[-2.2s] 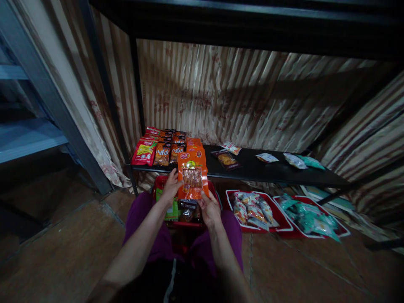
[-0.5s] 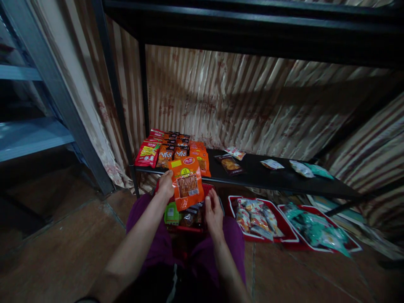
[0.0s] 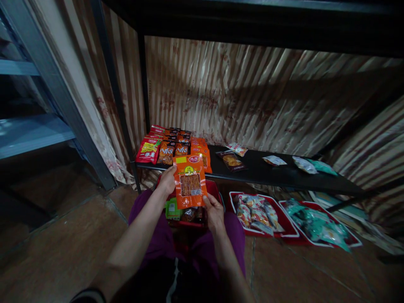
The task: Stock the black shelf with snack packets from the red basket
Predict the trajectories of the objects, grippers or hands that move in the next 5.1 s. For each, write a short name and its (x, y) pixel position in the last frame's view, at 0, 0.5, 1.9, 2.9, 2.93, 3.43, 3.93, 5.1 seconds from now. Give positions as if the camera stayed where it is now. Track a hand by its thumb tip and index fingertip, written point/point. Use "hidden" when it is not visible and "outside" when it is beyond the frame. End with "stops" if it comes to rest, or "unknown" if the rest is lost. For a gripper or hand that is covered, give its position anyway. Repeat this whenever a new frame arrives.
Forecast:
orange snack packet with clear window: (190, 182) (195, 180) (197, 181) (205, 186) (205, 186) (200, 185) (199, 183) (202, 158)
left hand: (179, 166)/(178, 166) (187, 178)/(187, 173) (193, 184)/(192, 177) (189, 186)/(192, 184) (189, 187)/(191, 184) (190, 188)/(190, 189) (191, 186)/(191, 187) (198, 163)/(197, 159)
right hand: (204, 196)/(202, 192) (207, 195)/(208, 191) (209, 196)/(208, 187) (211, 194)/(207, 192) (211, 194)/(207, 192) (207, 194)/(205, 192) (206, 196)/(206, 192) (209, 165)/(209, 163)

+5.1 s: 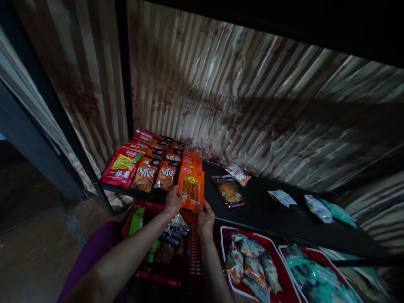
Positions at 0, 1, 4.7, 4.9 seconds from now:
left hand: (183, 194)/(183, 188) (193, 189)/(188, 178) (200, 178)/(197, 168) (196, 175)/(194, 168)
right hand: (198, 202)/(199, 196) (199, 180)/(200, 175) (204, 178)/(200, 173) (197, 174)/(194, 172)

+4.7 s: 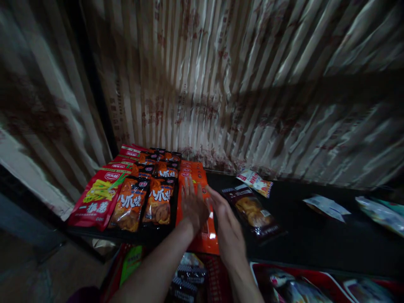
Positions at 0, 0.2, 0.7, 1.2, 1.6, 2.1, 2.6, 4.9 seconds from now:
left hand: (202, 198)/(197, 184) (197, 194)/(193, 184) (197, 188)/(192, 181) (197, 198)/(192, 185) (197, 214)/(192, 199) (197, 236)/(189, 213) (195, 232)/(188, 210) (187, 191)/(179, 182)
right hand: (208, 200)/(201, 191) (197, 193)/(194, 190) (197, 185)/(196, 181) (201, 189)/(201, 182) (201, 194)/(203, 187) (199, 211)/(203, 201) (198, 209)/(202, 198) (200, 189)/(207, 183)

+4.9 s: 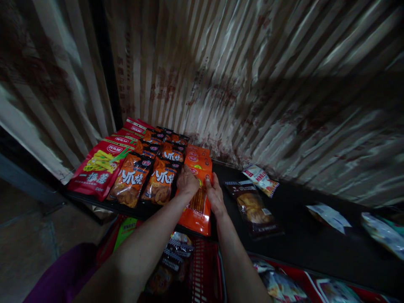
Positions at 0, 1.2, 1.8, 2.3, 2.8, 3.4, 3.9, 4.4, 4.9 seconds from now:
left hand: (193, 177)/(186, 166) (196, 179)/(184, 169) (197, 193)/(184, 177) (197, 194)/(183, 179) (196, 195)/(184, 181) (191, 206)/(187, 189) unknown
right hand: (208, 177)/(214, 173) (204, 177)/(211, 173) (204, 177)/(212, 173) (212, 188)/(218, 182) (203, 208)/(209, 197) (187, 228)/(200, 199) (190, 226)/(198, 200) (195, 223)/(198, 199) (194, 222)/(200, 199)

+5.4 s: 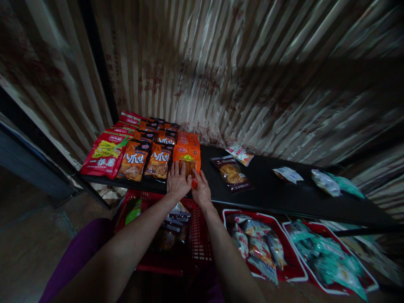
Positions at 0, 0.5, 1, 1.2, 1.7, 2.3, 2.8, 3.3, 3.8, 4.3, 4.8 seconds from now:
right hand: (193, 185)/(193, 170) (192, 185)/(196, 169) (195, 174)/(198, 168) (194, 174)/(198, 168) (197, 162)/(200, 158) (197, 159)/(201, 154) (197, 160)/(202, 155) (196, 162)/(201, 157) (201, 172)/(203, 167) stops

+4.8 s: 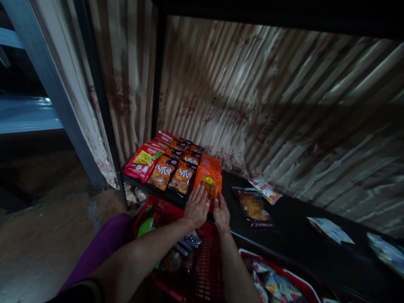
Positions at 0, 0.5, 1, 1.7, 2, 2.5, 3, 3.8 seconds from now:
left hand: (207, 205)/(207, 193) (171, 234)/(180, 223) (136, 172)/(140, 164) (143, 161)/(143, 153) (143, 156)/(142, 150) (145, 146)/(144, 143) (153, 147)/(153, 138) (153, 149)/(156, 147)
right hand: (217, 198)/(219, 194) (193, 213)/(195, 203) (143, 187)/(146, 178) (144, 172)/(147, 165) (144, 175)/(147, 166) (145, 174)/(145, 168) (143, 175)/(144, 167) (139, 177)/(141, 164)

